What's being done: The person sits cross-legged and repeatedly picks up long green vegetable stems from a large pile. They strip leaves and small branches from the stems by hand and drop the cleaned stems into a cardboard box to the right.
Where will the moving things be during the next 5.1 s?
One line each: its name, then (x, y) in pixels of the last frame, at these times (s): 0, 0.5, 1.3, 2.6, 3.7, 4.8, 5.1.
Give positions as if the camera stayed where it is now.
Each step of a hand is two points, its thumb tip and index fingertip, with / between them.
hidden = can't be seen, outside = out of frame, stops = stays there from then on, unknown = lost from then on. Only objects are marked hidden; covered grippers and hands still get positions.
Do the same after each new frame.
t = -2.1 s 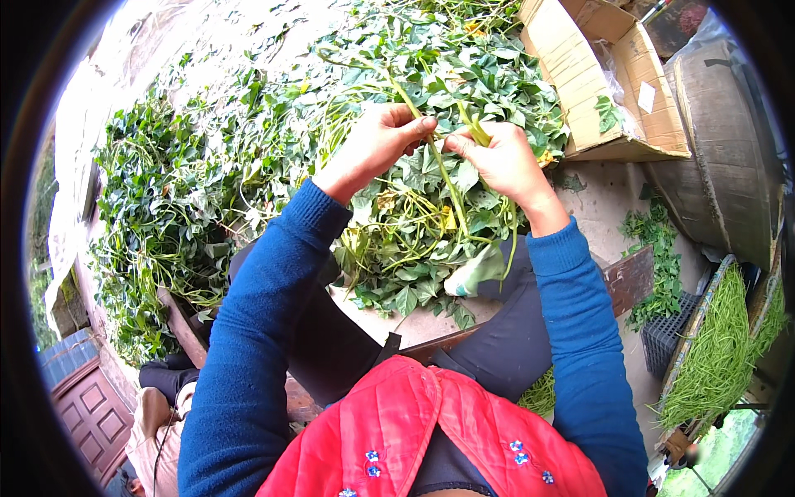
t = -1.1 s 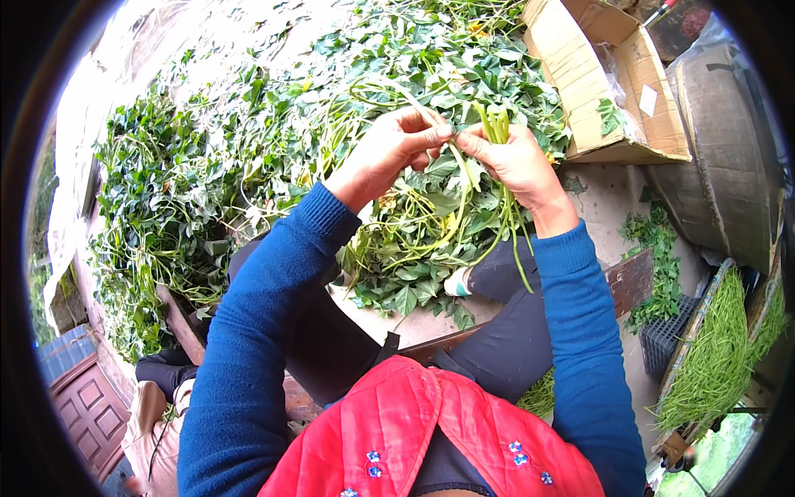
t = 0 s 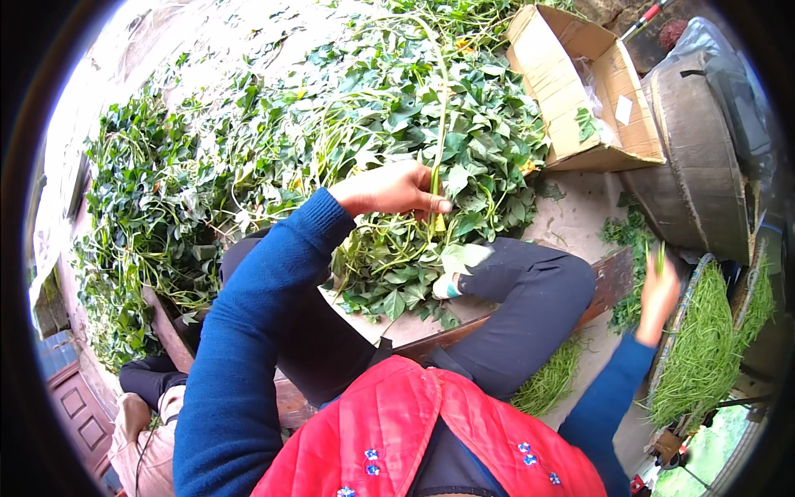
long green vine stem: (443, 118) (490, 158) (498, 44) hidden hidden hidden hidden
curved green vine stem: hidden hidden hidden (492, 140) (471, 139) (434, 102) (443, 124)
left hand: (454, 209)/(435, 212) (454, 281)/(432, 267) (380, 227)/(359, 215) outside outside (399, 97)/(411, 103) (432, 120)/(445, 127)
right hand: (652, 256)/(657, 257) (530, 225)/(543, 182) (507, 20)/(522, 15) (502, 150)/(486, 156) (476, 140)/(457, 158) (498, 120)/(485, 113) (453, 158)/(449, 150)

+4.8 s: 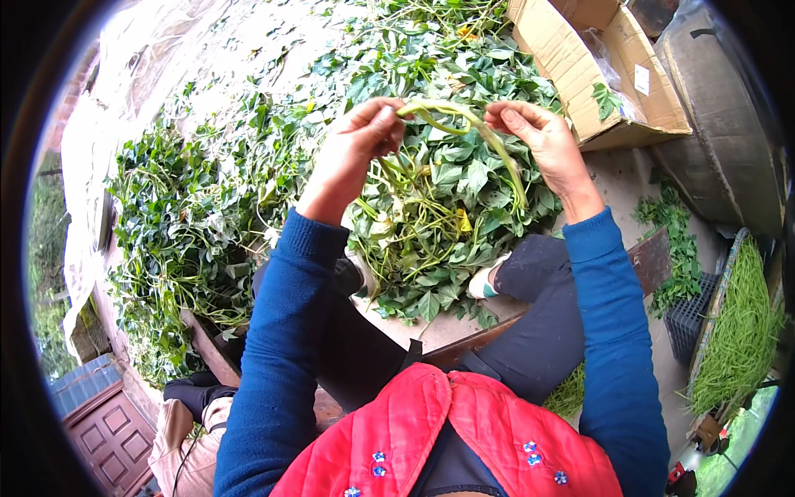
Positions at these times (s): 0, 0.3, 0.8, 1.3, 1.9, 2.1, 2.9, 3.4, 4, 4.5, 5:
curved green vine stem: (429, 107) (441, 130) (482, 235) (394, 108) (367, 90) (324, 91) (326, 93) (325, 91) (312, 87) (312, 89) (406, 95)
thin green leaf stalk: hidden hidden hidden hidden (423, 143) (411, 132) (386, 105) (384, 106) (413, 123) (409, 121) (444, 119)
left hand: (390, 109)/(405, 112) (429, 128)/(444, 132) (466, 213)/(467, 215) (388, 116)/(411, 116) (360, 97)/(384, 91) (315, 89)/(339, 81) (315, 88)/(338, 79) (313, 88)/(339, 78) (299, 82)/(324, 72) (298, 87)/(326, 72) (399, 101)/(418, 92)
right hand: (502, 115)/(487, 109) (457, 165)/(453, 156) (573, 90)/(571, 80) (646, 343)/(652, 350) (457, 163)/(444, 162) (465, 167)/(450, 171) (503, 137)/(514, 151) (479, 187)/(479, 182) (442, 187)/(423, 181) (477, 159)/(471, 160) (437, 137)/(432, 111)

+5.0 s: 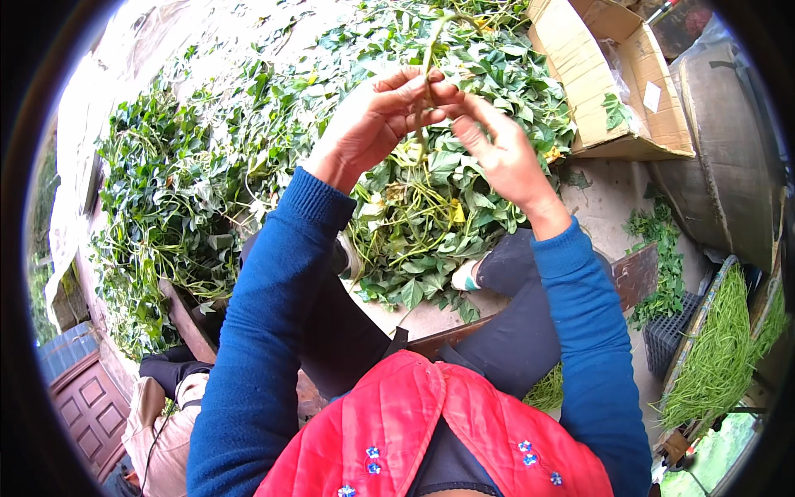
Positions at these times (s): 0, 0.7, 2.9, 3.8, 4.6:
thin green leaf stalk: (462, 104) (555, 121) (487, 136) (491, 116) (488, 121)
branched leafy vine stem: hidden hidden (381, 69) (427, 70) (353, 86)
left hand: (418, 79)/(439, 73) (421, 69)/(427, 69) (371, 49)/(393, 47) (451, 89)/(452, 81) (351, 42)/(372, 44)
right hand: (454, 122)/(449, 94) (548, 101)/(533, 103) (464, 141)/(464, 140) (463, 112)/(464, 110) (466, 120)/(471, 110)

